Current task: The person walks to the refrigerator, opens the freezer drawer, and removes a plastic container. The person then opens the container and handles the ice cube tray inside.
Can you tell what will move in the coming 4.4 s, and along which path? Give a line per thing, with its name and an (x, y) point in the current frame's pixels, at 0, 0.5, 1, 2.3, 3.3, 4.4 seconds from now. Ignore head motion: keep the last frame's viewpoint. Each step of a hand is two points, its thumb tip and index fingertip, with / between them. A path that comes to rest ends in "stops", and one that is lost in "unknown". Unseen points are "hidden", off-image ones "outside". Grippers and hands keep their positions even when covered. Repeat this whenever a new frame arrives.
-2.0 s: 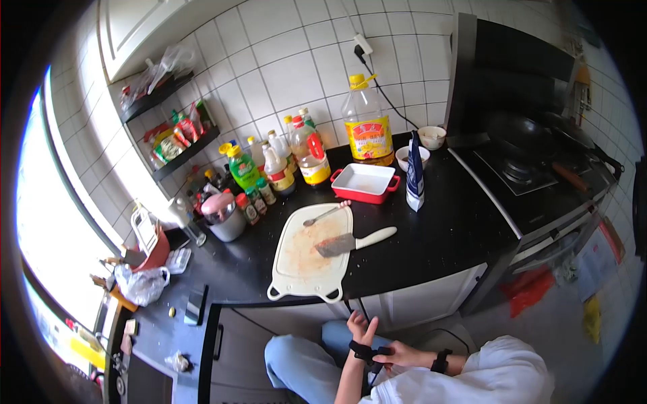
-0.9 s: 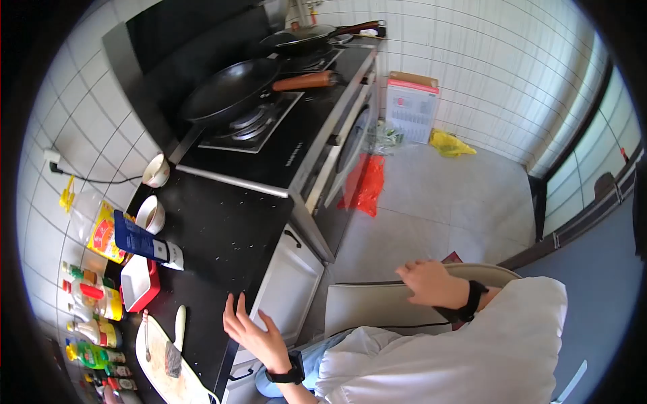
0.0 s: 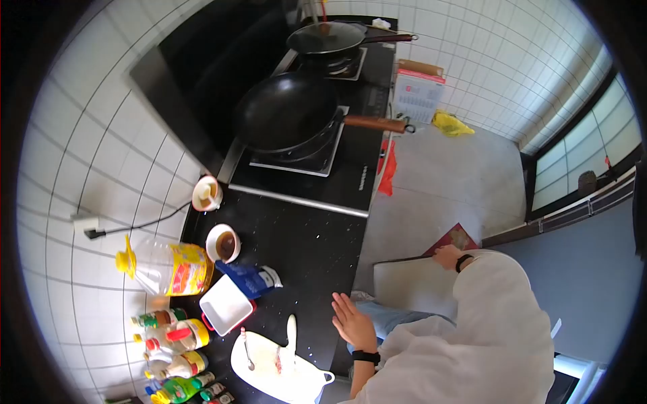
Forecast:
left hand: (357, 315)/(342, 296) (364, 302)/(344, 291) (359, 269)/(344, 263) (503, 78)/(500, 78) (535, 143)/(532, 145) (619, 189)/(629, 177)
right hand: (440, 264)/(437, 261) (440, 256)/(441, 257) (444, 248)/(445, 249) (556, 202)/(559, 202) (448, 246)/(441, 246) (447, 227)/(441, 232)

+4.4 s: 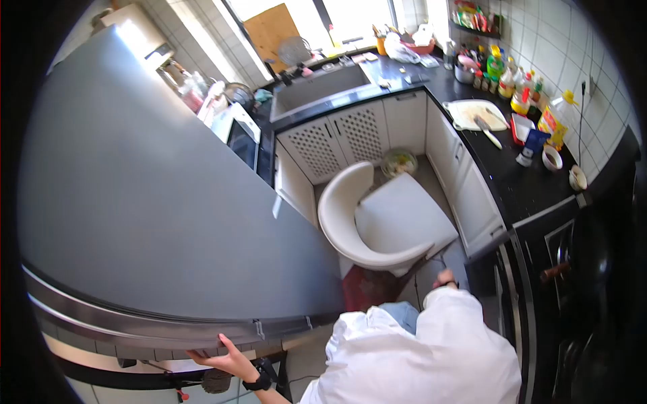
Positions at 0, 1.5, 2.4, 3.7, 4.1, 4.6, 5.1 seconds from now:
steel freezer door: (326, 320) (326, 320) (326, 320) (326, 320) (326, 320) (308, 318) (340, 348)
left hand: (217, 338)/(185, 349) outside (162, 335)/(152, 328) (194, 347)/(195, 345) (233, 341)/(227, 334) (230, 333)/(221, 325) (265, 398)/(260, 393)
right hand: (439, 273)/(439, 268) (344, 347)/(347, 345) (302, 367)/(307, 366) outside outside outside outside/(278, 401)

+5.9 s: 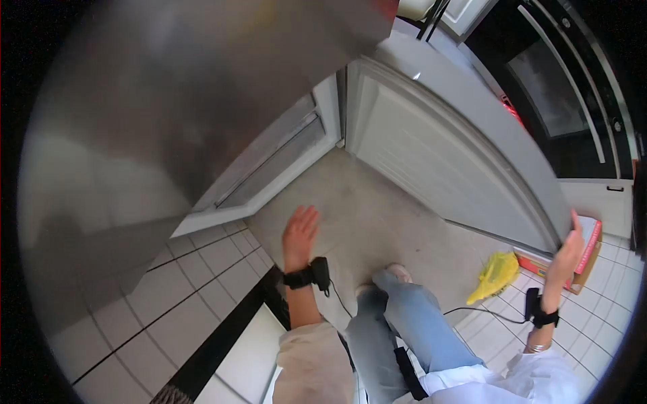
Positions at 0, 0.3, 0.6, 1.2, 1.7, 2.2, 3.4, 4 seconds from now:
steel freezer door: (455, 157) (459, 126) (462, 126) (463, 133) (463, 134) (464, 126) (475, 116) (403, 173)
large translucent freezer drawer: (263, 154) (263, 154) (241, 175) (234, 212) (232, 212) (242, 223) (263, 205) (242, 209)
left hand: (294, 218)/(303, 206) (254, 181)/(254, 167) (240, 182)/(243, 167) (263, 217)/(267, 213) (264, 220)/(268, 214) (266, 233)/(270, 210) (293, 236)/(294, 221) (276, 222)/(279, 207)
right hand: (573, 232)/(574, 213) (571, 236)/(574, 218) (576, 231)/(582, 211) (579, 228)/(584, 208) (580, 222)/(585, 204) (582, 212)/(586, 193) (587, 198)/(590, 179) (421, 195)/(409, 170)

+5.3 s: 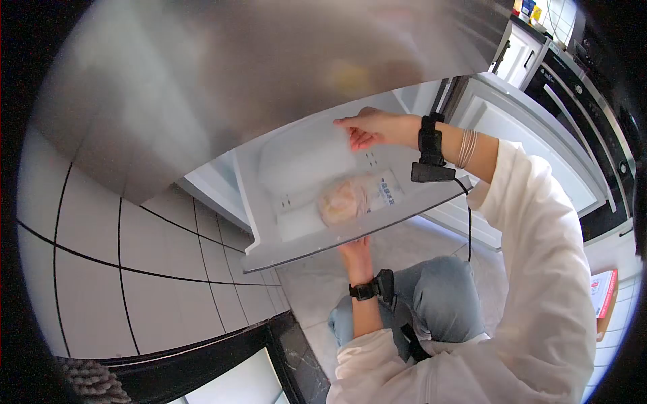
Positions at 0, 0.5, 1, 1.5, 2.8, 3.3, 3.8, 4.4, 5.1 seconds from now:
large translucent freezer drawer: (339, 197) (339, 194) (337, 198) (336, 196) (336, 189) (334, 199) (344, 223) (340, 218) (340, 192)
translucent plastic ice container: (305, 157) (314, 163) (300, 175) (301, 172) (310, 147) (310, 150) (320, 152) (316, 164) (316, 173)
left hand: (334, 234)/(342, 219) (335, 232)/(341, 219) (327, 242)/(339, 220) (328, 244)/(341, 221) (330, 241)/(341, 221) (348, 237)/(350, 222) (348, 240)/(351, 228) (348, 240)/(352, 227) (333, 235)/(342, 221)
right hand: (333, 124)/(350, 135) (332, 112)/(332, 125) (328, 162)/(302, 156) (318, 156)/(306, 142) (327, 103)/(332, 111) (327, 115)/(327, 119) (341, 119)/(343, 120) (347, 136)/(350, 129) (363, 148)/(332, 143)

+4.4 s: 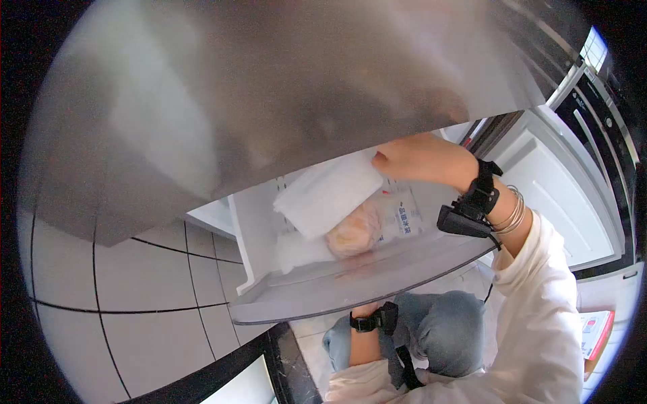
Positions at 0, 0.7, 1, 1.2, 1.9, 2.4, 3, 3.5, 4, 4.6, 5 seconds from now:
large translucent freezer drawer: (349, 242) (353, 213) (352, 211) (353, 206) (353, 206) (348, 207) (349, 209) (348, 208) (349, 207) (349, 205) (327, 172)
translucent plastic ice container: (329, 194) (327, 210) (321, 197) (323, 188) (309, 186) (307, 184) (311, 184) (308, 181) (303, 195) (303, 195) hidden
left hand: (356, 269)/(362, 254) (340, 262)/(351, 245) (337, 265)/(350, 243) (336, 270)/(348, 244) (335, 270)/(349, 246) (340, 265)/(350, 244) (343, 262)/(352, 245) (343, 263)/(353, 246) (334, 273)/(349, 244) (348, 258)/(361, 239) (340, 246)/(338, 226)
right hand: (371, 162)/(375, 151) (390, 181)/(352, 174) (380, 167)/(346, 163) (380, 164)/(352, 155) (356, 210)/(330, 183) (372, 187)/(326, 164) (370, 190)/(329, 168) (372, 192)/(327, 165) (425, 199)/(397, 180) (423, 271)/(415, 253) (391, 201)/(379, 179)

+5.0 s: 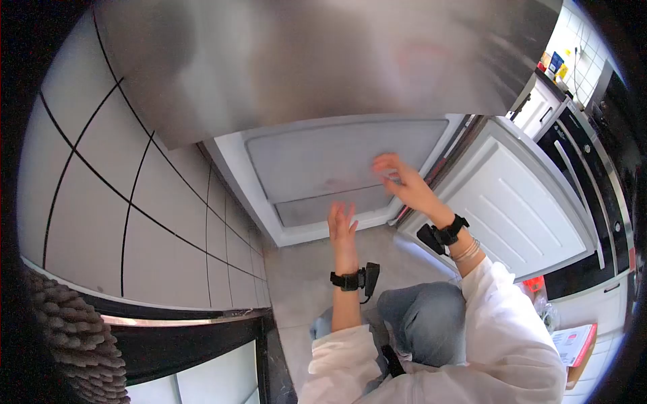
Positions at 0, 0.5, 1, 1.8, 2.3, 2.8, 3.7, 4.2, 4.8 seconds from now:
left hand: (341, 215)/(340, 204) (330, 241)/(332, 232) (338, 241)/(340, 234) unknown
right hand: (385, 181)/(378, 163) (356, 204)/(358, 187) (362, 211)/(362, 197) (355, 205)/(353, 202) (370, 187)/(369, 182) (357, 201)/(359, 178) (357, 194)/(355, 184) (358, 185)/(366, 186) (384, 197)/(386, 198)

